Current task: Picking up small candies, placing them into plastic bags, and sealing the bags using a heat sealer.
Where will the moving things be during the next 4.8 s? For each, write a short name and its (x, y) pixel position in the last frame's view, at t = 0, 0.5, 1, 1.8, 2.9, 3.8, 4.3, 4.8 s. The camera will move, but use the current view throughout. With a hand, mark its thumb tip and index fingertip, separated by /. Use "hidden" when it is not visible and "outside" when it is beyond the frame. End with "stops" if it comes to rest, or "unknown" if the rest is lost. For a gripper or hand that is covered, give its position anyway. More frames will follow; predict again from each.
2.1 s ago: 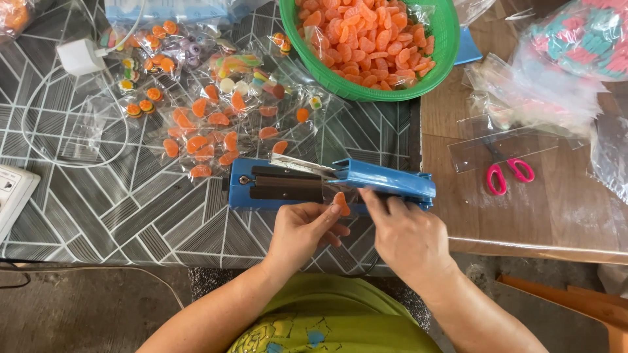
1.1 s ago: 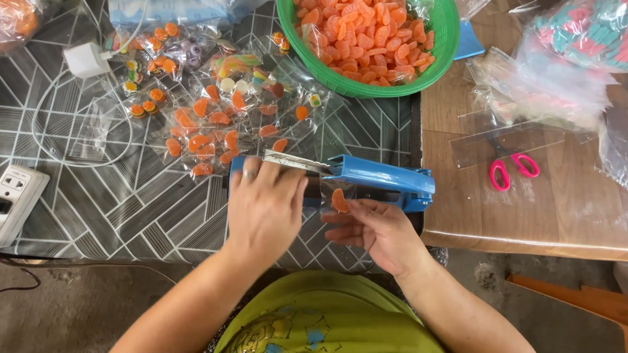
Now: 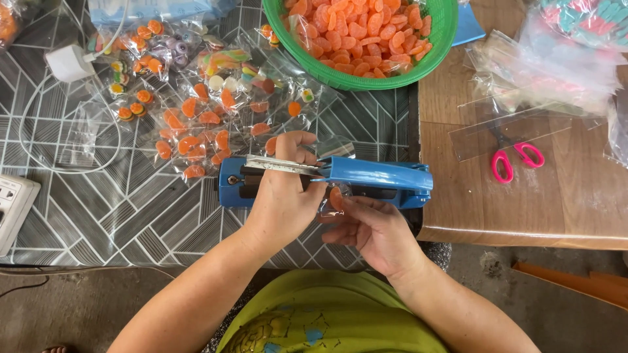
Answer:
clear plastic bag with an orange candy: (336, 196) (332, 199) (330, 209) stops
left hand: (317, 182)/(309, 139) (324, 215)/(325, 188) (327, 227)/(332, 208) (335, 222)/(339, 216) stops
right hand: (346, 200)/(330, 204) (335, 211)/(325, 221) (378, 227)/(374, 220) (312, 137)/(304, 110) (301, 135)/(307, 121) (307, 140)/(306, 129) (307, 142)/(308, 132) (307, 139)/(309, 134)

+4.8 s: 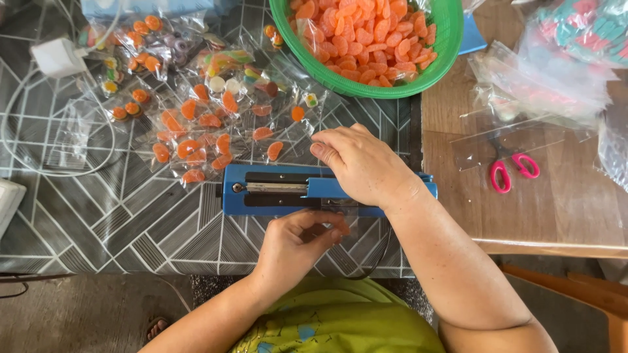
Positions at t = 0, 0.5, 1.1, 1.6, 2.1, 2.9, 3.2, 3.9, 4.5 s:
left hand: (339, 231)/(345, 226) (339, 236)/(341, 221) (341, 235)/(340, 225) (341, 236)/(338, 230) (338, 237)/(337, 232) (333, 239)/(322, 226) (298, 182)/(295, 184) (323, 186)/(329, 178) (332, 195)/(328, 150)
right hand: (315, 146)/(314, 139) (380, 155)/(377, 136) (369, 221)/(350, 192) (350, 218)/(319, 193) (385, 220)/(367, 194) (355, 230)/(333, 230) (346, 224)/(327, 228) (347, 223)/(331, 232) (351, 221)/(340, 229)

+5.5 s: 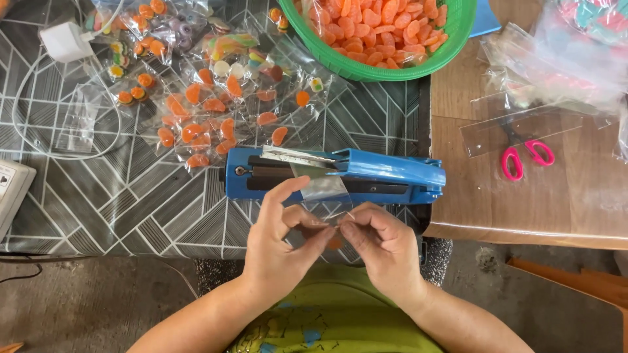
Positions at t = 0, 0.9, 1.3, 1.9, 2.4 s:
clear plastic bag with an orange candy: (329, 211) (311, 206) (308, 223) (323, 221) (328, 223)
orange jelly candy slice: hidden hidden hidden (404, 107) (339, 210)
left hand: (329, 232)/(303, 182) (306, 207)/(283, 167) (314, 204)/(326, 195) (323, 209)/(339, 203) (330, 220)/(340, 197)
right hand: (345, 227)/(340, 230) (455, 148)/(435, 166) (381, 34)/(377, 14) (413, 105)/(403, 85) (345, 213)/(339, 206)

